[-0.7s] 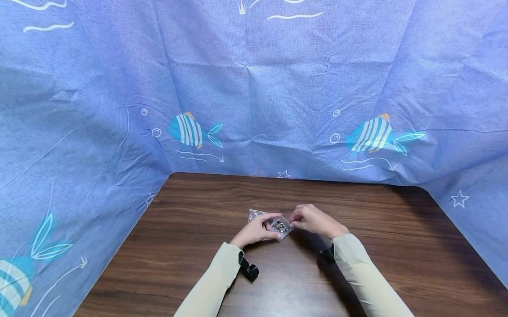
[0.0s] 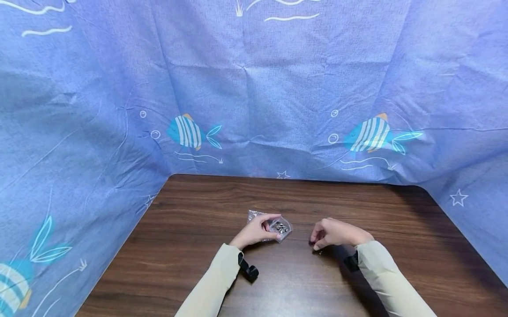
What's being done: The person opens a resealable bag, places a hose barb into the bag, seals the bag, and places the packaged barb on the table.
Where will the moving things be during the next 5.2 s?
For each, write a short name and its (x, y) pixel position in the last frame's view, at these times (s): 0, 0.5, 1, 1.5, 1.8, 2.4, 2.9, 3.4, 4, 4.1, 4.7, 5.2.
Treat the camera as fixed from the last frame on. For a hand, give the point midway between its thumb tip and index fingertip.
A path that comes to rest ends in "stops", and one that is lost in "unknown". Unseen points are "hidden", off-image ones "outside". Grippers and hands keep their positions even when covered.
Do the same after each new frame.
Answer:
small metal hose barb: (319, 254) (319, 254) (319, 252) (316, 251) (313, 249) (301, 236) (290, 228) (284, 226) hidden hidden hidden hidden
left hand: (281, 228) (280, 228) (281, 228) (281, 228) (280, 228) (280, 228) (280, 227) (281, 228) (281, 228) (281, 228) (277, 217) (280, 219)
right hand: (315, 248) (320, 256) (320, 255) (317, 254) (315, 251) (303, 236) (293, 229) (286, 228) (285, 229) (287, 228) (289, 239) (283, 246)

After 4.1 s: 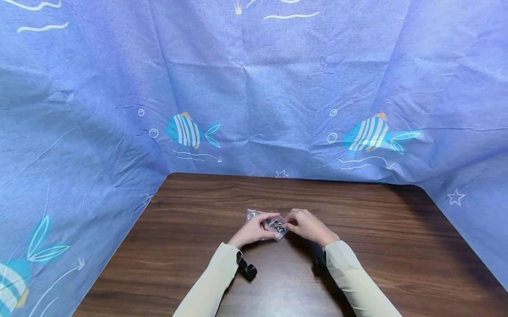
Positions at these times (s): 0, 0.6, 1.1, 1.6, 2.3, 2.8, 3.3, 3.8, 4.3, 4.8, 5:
clear resealable plastic bag: (272, 225) (273, 228) (272, 229) (272, 229) (282, 219) stops
left hand: (280, 227) (276, 216) (279, 218) (275, 212) (274, 202) (275, 200) (274, 202) (273, 203) (276, 205) stops
right hand: (285, 227) (288, 238) (282, 246) (291, 234) (302, 210) (306, 204) (305, 207) (304, 206) (300, 206) stops

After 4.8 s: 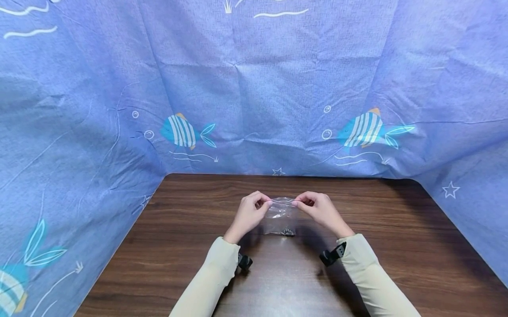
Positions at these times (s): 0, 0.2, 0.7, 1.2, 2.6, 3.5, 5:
clear resealable plastic bag: (280, 217) (280, 217) (280, 217) (279, 217) (279, 219) (278, 220) (285, 229)
right hand: (295, 204) (294, 204) (291, 205) (290, 206) (284, 207) (285, 206) (302, 212)

